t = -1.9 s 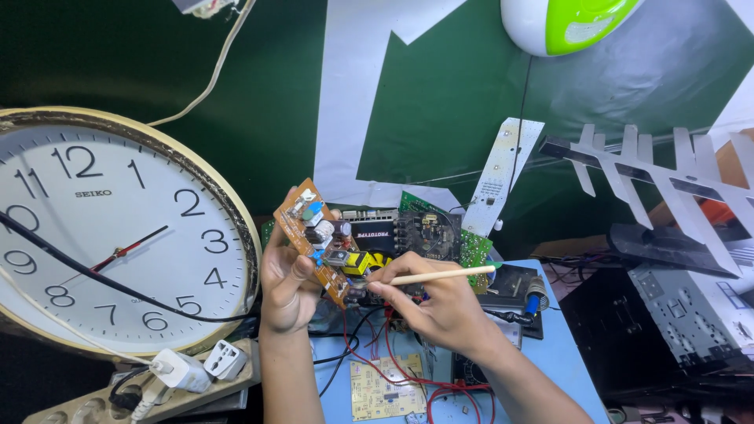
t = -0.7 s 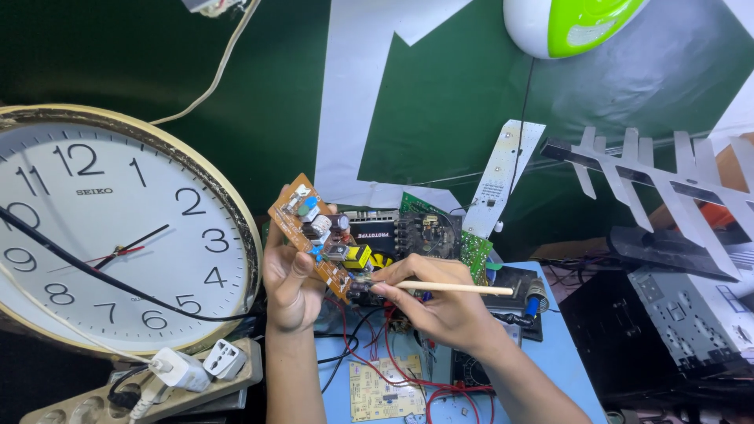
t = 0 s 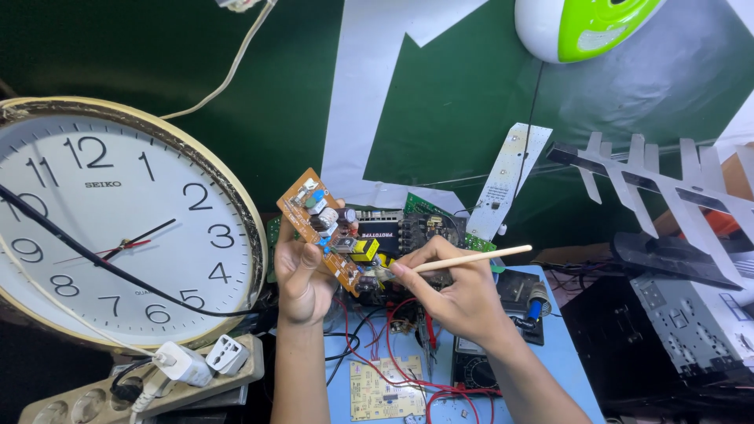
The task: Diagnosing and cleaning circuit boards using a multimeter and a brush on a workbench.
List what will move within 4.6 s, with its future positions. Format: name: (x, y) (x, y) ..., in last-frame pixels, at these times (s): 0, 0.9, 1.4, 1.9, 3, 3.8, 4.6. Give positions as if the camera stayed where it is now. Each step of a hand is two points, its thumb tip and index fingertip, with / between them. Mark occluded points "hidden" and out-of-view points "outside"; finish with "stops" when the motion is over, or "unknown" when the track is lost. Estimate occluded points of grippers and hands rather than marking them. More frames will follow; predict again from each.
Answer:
wooden-handled brush: (452, 261) (458, 243) (464, 242) (465, 247) (441, 263) (457, 232) (455, 255)
left hand: (309, 243)/(299, 192) (306, 250)/(297, 187) (307, 254)/(292, 190) (301, 249)/(295, 195) (325, 252)/(293, 198) (319, 260)/(294, 194) (303, 258)/(281, 199)
right hand: (393, 267)/(406, 274) (396, 251)/(413, 257) (407, 252)/(421, 261) (406, 238)/(418, 248) (381, 260)/(394, 264) (406, 240)/(417, 245) (385, 255)/(402, 258)

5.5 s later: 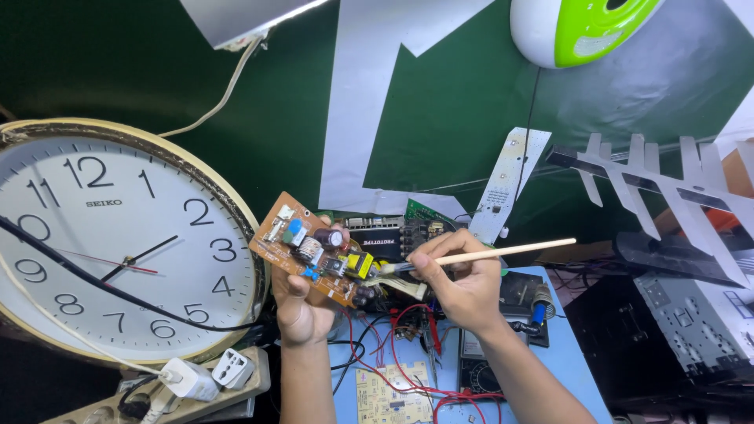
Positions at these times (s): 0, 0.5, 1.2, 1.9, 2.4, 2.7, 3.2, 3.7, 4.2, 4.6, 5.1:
orange circuit board with yellow transformer: (313, 253) (333, 246) (352, 244) stops
wooden-handled brush: (476, 256) (505, 260) (520, 261) (485, 264) (472, 262) (476, 249) (480, 258) (479, 246) (469, 294) (466, 285) (462, 286)
left hand: (297, 274)/(290, 216) (299, 254)/(342, 215) (322, 240)/(354, 217) (334, 241)/(321, 231) (334, 244)/(317, 228) (354, 250)/(316, 219) (344, 251)/(319, 221) (341, 248)/(332, 214) (353, 258)/(319, 239) (354, 253)/(313, 229) (349, 252)/(308, 233)
right hand: (413, 253)/(426, 261) (441, 266)/(451, 266) (446, 252)/(462, 240) (424, 259)/(429, 257) (413, 263)/(419, 263) (419, 259)/(429, 258) (423, 262)/(429, 265) (423, 267)/(432, 262) (412, 284)/(415, 287) (415, 262)/(415, 268) (408, 269)/(408, 272)

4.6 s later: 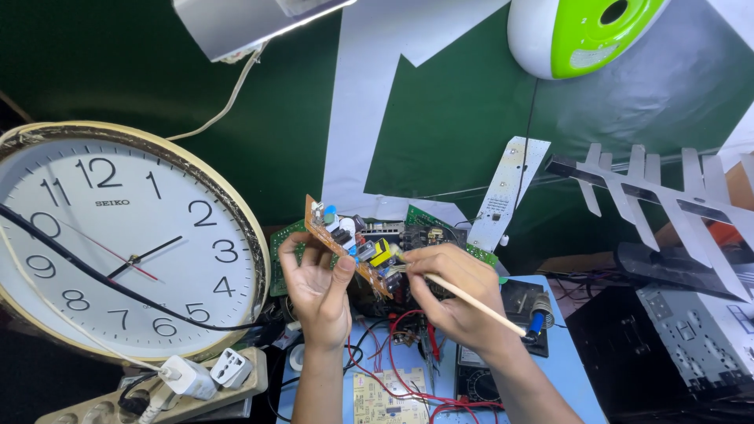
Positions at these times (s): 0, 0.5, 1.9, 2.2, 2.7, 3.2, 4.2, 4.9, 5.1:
orange circuit board with yellow transformer: (350, 249) (348, 246) (348, 245) (353, 246) (354, 246) (352, 247) (344, 247) (354, 262) (352, 267)
wooden-handled brush: (459, 293) (455, 295) (459, 291) (453, 285) (454, 281) (448, 275) (450, 283) (499, 253) (487, 260)
left hand: (350, 260)/(311, 235) (346, 258)/(306, 239) (350, 257)/(308, 237) (357, 258)/(313, 236) (354, 256)/(315, 231) (352, 254)/(310, 229) (348, 253)/(312, 213) (332, 252)/(362, 235) (326, 257)/(361, 240)
right hand: (409, 270)/(409, 276) (402, 277)/(403, 279) (404, 276)/(410, 281) (401, 274)/(409, 279) (401, 273)/(407, 281) (398, 268)/(404, 277) (394, 271)/(400, 282) (438, 257)/(449, 274) (426, 267)/(438, 279)

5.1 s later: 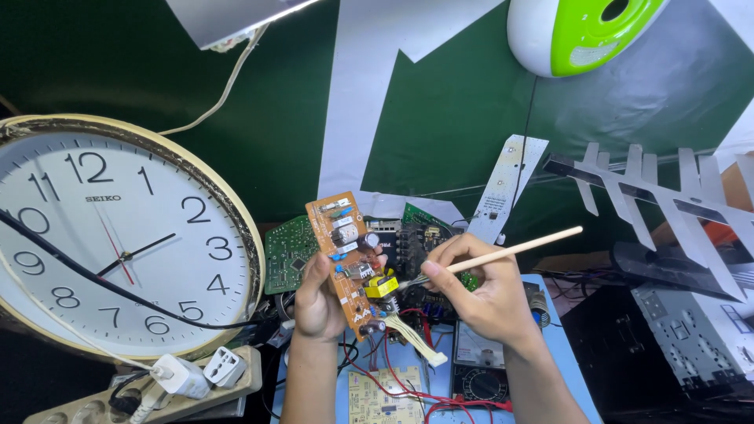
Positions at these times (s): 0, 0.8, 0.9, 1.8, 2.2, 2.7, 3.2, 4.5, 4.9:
orange circuit board with yellow transformer: (349, 264) (335, 268) (332, 267) (333, 258) (339, 255) (358, 258) (358, 262) (355, 272) (363, 266)
wooden-handled brush: (485, 258) (445, 254) (448, 253) (465, 284) (466, 300) (473, 286) (477, 254) (455, 248) (476, 254)
left hand: (322, 254)/(358, 237) (308, 272)/(341, 232) (304, 268)/(334, 229) (324, 273)/(330, 229) (333, 268)/(327, 223) (362, 269)/(350, 219) (354, 271)/(359, 231) (349, 287)/(355, 231) (360, 282)/(345, 215)
right hand: (424, 264)/(436, 277) (409, 267)/(414, 268) (407, 271)/(411, 269) (396, 287)/(404, 291) (400, 282)/(405, 284) (408, 269)/(413, 269) (421, 242)/(426, 252) (408, 246)/(415, 255) (425, 256)/(430, 265)

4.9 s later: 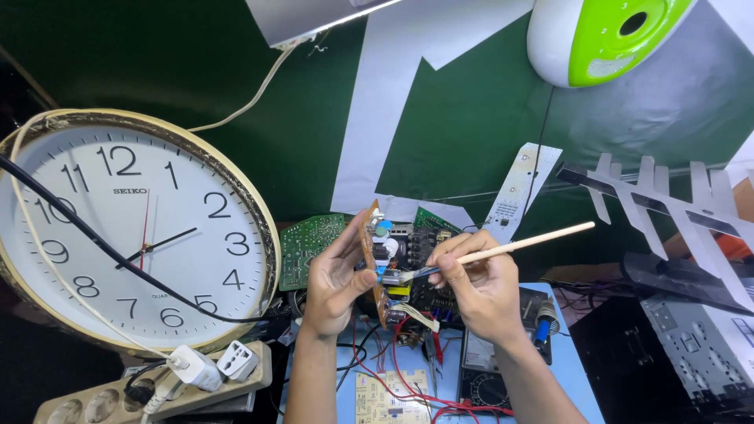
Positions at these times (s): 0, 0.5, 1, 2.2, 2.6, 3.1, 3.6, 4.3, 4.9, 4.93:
orange circuit board with yellow transformer: (378, 261) (375, 259) (375, 258) (406, 256) (405, 256) (410, 246) (411, 255) (400, 271) stops
wooden-handled brush: (490, 252) (481, 265) (519, 279) (492, 271) (514, 273) (576, 291) (539, 298) (503, 288) (521, 289) (519, 287)
left hand: (376, 277)/(361, 212) (370, 264)/(369, 218) (361, 260)/(369, 227) (407, 261)/(384, 214) (407, 264)/(381, 212) (429, 268)/(396, 222) (429, 270)/(394, 225) (389, 259)/(405, 234) (386, 253)/(405, 229) (386, 253)/(403, 230)
right hand: (440, 253)/(444, 262) (423, 265)/(425, 268) (444, 258)/(450, 266) (440, 250)/(442, 243) (447, 257)/(458, 248) (499, 263)/(519, 262) (466, 255)/(471, 251) (437, 267)/(432, 259) (453, 267)/(452, 261) (450, 267)/(449, 261)

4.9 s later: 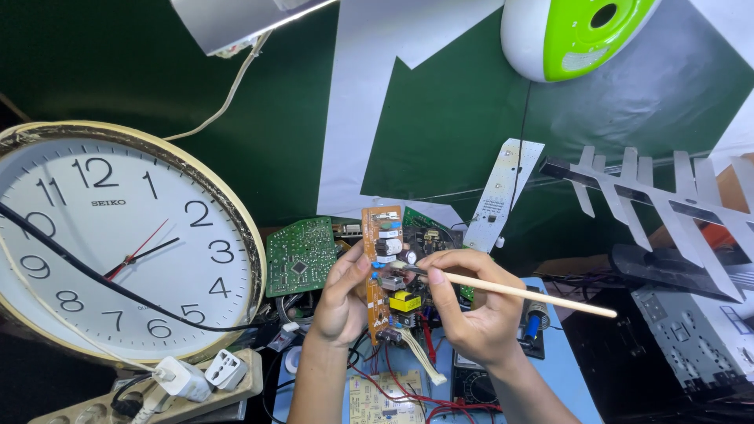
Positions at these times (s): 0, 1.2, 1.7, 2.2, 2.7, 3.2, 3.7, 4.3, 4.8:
orange circuit board with yellow transformer: (388, 273) (362, 259) (359, 256) (345, 253) (349, 252) (364, 244) (393, 254) (420, 256) (415, 250)
wooden-handled brush: (500, 289) (475, 278) (448, 287) (474, 272) (467, 262) (445, 245) (592, 296) (517, 266) (589, 282)
left hand: (370, 257)/(388, 233) (359, 255)/(343, 217) (357, 257)/(336, 218) (340, 254)/(316, 217) (350, 258)/(313, 213) (387, 260)/(330, 225) (419, 269)/(371, 235) (439, 267)/(413, 235) (434, 267)/(391, 236)
right hand: (431, 270)/(430, 264) (412, 271)/(416, 268) (389, 273)/(389, 271) (412, 260)/(425, 252) (410, 248)/(415, 247) (403, 254)/(409, 253) (517, 254)/(542, 251) (460, 247)/(457, 240) (528, 233)/(529, 222)

